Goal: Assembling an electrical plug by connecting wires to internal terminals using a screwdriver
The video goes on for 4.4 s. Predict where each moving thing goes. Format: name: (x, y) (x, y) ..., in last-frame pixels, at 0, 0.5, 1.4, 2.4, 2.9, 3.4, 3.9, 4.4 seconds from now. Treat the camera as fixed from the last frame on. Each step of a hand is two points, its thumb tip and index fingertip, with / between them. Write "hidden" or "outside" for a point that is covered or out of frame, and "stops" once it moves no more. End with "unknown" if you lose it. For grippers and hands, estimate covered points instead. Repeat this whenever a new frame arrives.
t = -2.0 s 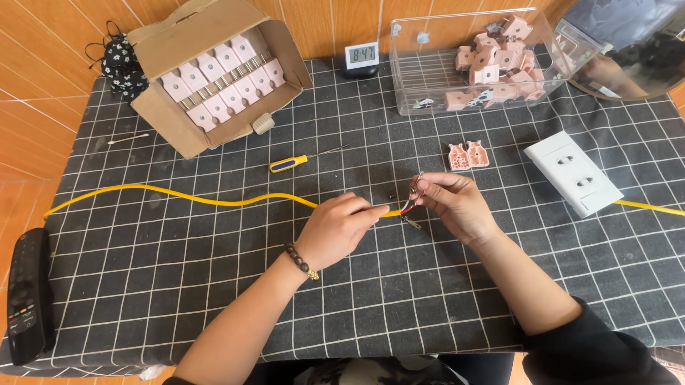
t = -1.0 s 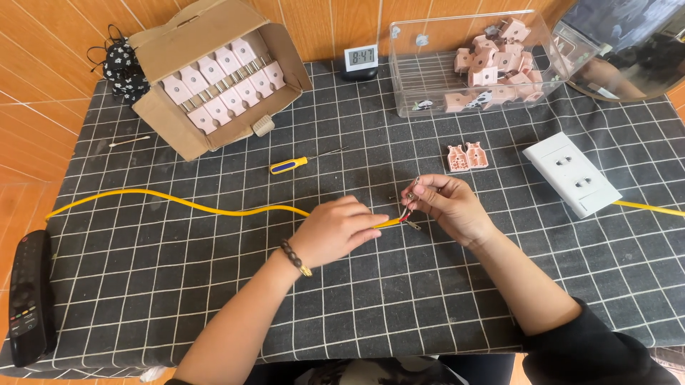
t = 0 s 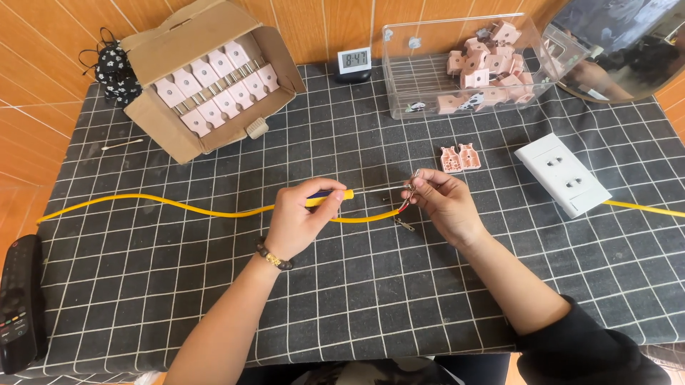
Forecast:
yellow and blue screwdriver: (345, 195) (349, 197) (347, 202) (354, 198) (358, 221) (357, 214) (348, 200) (360, 199)
metal plug pin: (412, 184) (412, 183) (409, 185) (410, 186) (415, 179) (398, 163) (387, 175) (387, 175)
metal plug pin: (406, 225) (406, 225) (406, 225) (406, 225) (406, 225) (404, 222) (415, 202) (429, 178)
left hand: (342, 194)/(346, 189) (346, 202)/(353, 192) (340, 201)/(346, 190) (352, 206)/(363, 196) (360, 226)/(361, 214) (357, 218)/(363, 206) (353, 205)/(351, 186) (360, 205)/(366, 190)
right hand: (415, 179)/(412, 176) (413, 181)/(411, 180) (409, 182)/(406, 181) (410, 183)/(407, 183) (418, 174)/(414, 174) (402, 231)/(405, 216) (414, 203)/(414, 193) (433, 174)/(429, 169)

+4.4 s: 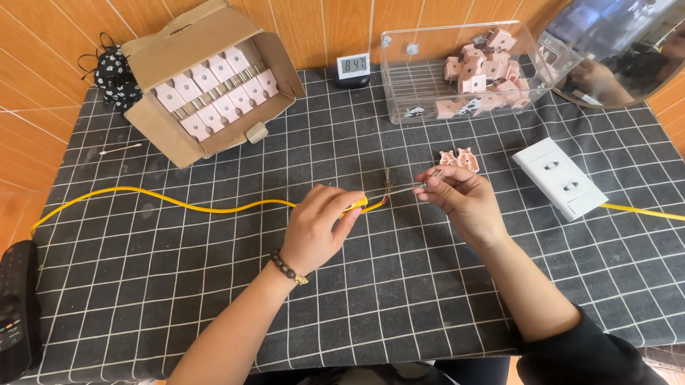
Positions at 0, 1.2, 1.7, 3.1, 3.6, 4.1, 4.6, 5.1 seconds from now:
yellow and blue screwdriver: (360, 202) (355, 202) (355, 206) (317, 183) stops
yellow electrical cable: (218, 211) (218, 211) (218, 211) (218, 211) (216, 212) (218, 220) (217, 221) (218, 225)
metal plug pin: (389, 179) (389, 179) (389, 179) (389, 179) (390, 177) (400, 175) (403, 181) (396, 181)
metal plug pin: (427, 182) (420, 186) (418, 184) (413, 187) (419, 181) (419, 182) (416, 186) (413, 188)
left hand: (359, 209)/(365, 194) (351, 204)/(360, 190) (350, 201)/(356, 200) (319, 188)/(318, 176) (353, 208)/(357, 205) (370, 223)/(377, 215) stops
right hand: (431, 177)/(427, 173) (416, 186)/(414, 181) (416, 184)/(415, 179) (410, 187)/(409, 182) (418, 182)/(416, 177) (419, 180)/(417, 175) (415, 185)/(414, 180) (416, 186)/(414, 180)

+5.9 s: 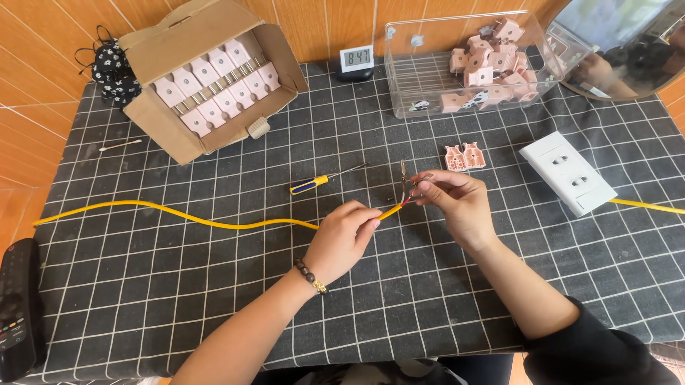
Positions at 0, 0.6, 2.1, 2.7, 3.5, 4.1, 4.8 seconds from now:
yellow and blue screwdriver: (321, 180) (321, 180) (325, 175) (337, 202) (347, 200) stops
yellow electrical cable: (225, 226) (224, 226) (226, 215) (216, 214) (222, 214) stops
metal plug pin: (417, 184) (420, 183) (415, 187) (406, 195) (407, 195) (408, 193) (412, 190)
left hand: (376, 221)/(382, 214) (372, 218)/(377, 212) (318, 183)/(325, 171) (338, 195)/(342, 196) (338, 204)/(350, 208) (344, 201)/(352, 196) (348, 203)/(354, 197)
right hand: (420, 181)/(419, 173) (420, 182)/(416, 178) (420, 191)/(412, 181) (408, 196)/(404, 187) (406, 200)/(403, 192) (409, 198)/(406, 191) (412, 195)/(409, 188)

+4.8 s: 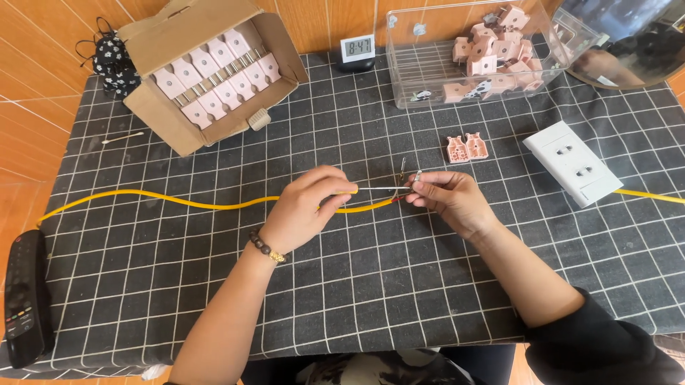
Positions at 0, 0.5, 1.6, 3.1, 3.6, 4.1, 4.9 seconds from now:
yellow and blue screwdriver: (352, 189) (354, 192) (322, 176) stops
yellow electrical cable: (225, 207) (224, 206) (225, 210) (228, 225) (226, 230) stops
metal plug pin: (402, 169) (402, 171) (393, 156) (409, 160) (406, 162) (408, 170) (401, 176)
metal plug pin: (414, 181) (411, 185) (402, 161) (417, 167) (416, 171) (416, 173) (416, 178)
pink plug housing half: (456, 149) (456, 149) (441, 149) (428, 173) (418, 183) (413, 183) (409, 188)
left hand: (349, 193)/(355, 187) (352, 195)/(359, 187) (370, 204)/(374, 196) (380, 218)/(398, 198) (375, 217)/(395, 200) (371, 218)/(393, 205) (379, 228)/(393, 218)
right hand: (414, 185)/(411, 178) (413, 188)/(409, 181) (422, 177)/(435, 151) (420, 173)/(417, 157) (411, 191)/(404, 162) (404, 189)/(399, 166) (408, 180)/(393, 171)

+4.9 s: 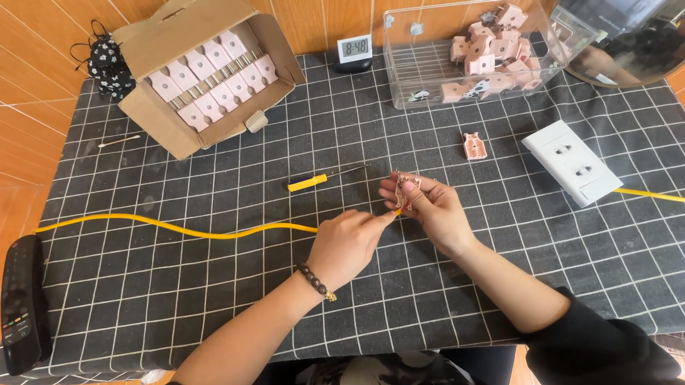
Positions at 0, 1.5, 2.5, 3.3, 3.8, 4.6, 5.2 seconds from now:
yellow electrical cable: (223, 235) (223, 244) (230, 244) (225, 234) (222, 232) (224, 230) (208, 225)
metal plug pin: (399, 176) hidden (386, 193) hidden hidden hidden hidden
metal plug pin: (414, 179) hidden (396, 192) hidden hidden hidden hidden
pink plug housing half: (408, 188) (392, 214) (392, 210) (401, 202) (399, 211) (406, 207) (368, 277)
pink plug housing half: (474, 147) (474, 147) (352, 182) (387, 208) (394, 207) (402, 202) (368, 272)
left hand: (378, 230)/(392, 218) (410, 182)/(413, 154) (350, 166)/(356, 165) (388, 226)/(391, 194) (393, 220)/(399, 198) (399, 222)/(404, 204) (375, 212)/(402, 196)
right hand: (407, 181)/(392, 172) (382, 206)/(378, 218) (387, 202)/(374, 207) (393, 191)/(381, 193) (387, 204)/(379, 202) (388, 206)/(382, 196) (368, 270)/(352, 263)

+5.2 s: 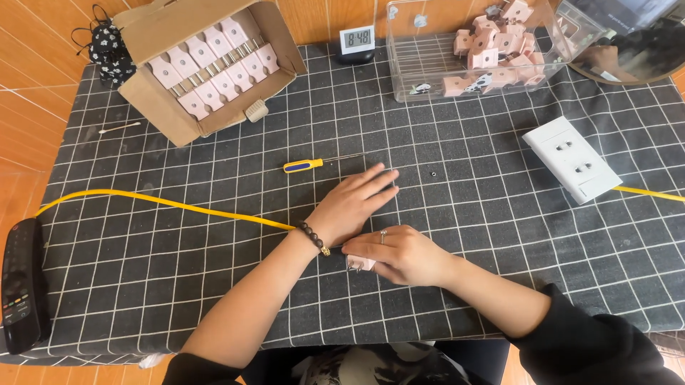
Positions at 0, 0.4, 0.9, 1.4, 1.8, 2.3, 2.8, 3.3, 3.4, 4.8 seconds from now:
yellow electrical cable: (203, 211) (204, 213) (203, 215) (218, 220) (214, 217) (217, 217) (215, 210) (213, 214) stops
pink plug housing half: (361, 266) (361, 266) (362, 262) (390, 196) (389, 195) (389, 193) (376, 188) (380, 193) (381, 194) (385, 191)
pink plug housing half: (361, 261) (361, 261) (363, 259) (389, 193) (386, 192) (387, 190) (373, 185) (376, 190) (377, 191) (381, 187)
left hand: (371, 203)/(398, 189) (372, 205)/(375, 204) (364, 202)/(361, 200) (369, 179)/(374, 171) (383, 194)/(386, 191) (383, 193)/(381, 175) (372, 188)/(358, 146) (373, 191)/(363, 150) (375, 192)/(365, 151) (379, 191)/(374, 157)
right hand: (362, 259)/(346, 252) (361, 261)/(346, 252) (365, 260)/(349, 249) (381, 193)/(374, 182) (369, 205)/(370, 176) (377, 206)/(392, 161) (406, 192)/(409, 163) (433, 178)/(438, 175) (434, 173)/(440, 173) (381, 200)/(378, 185)

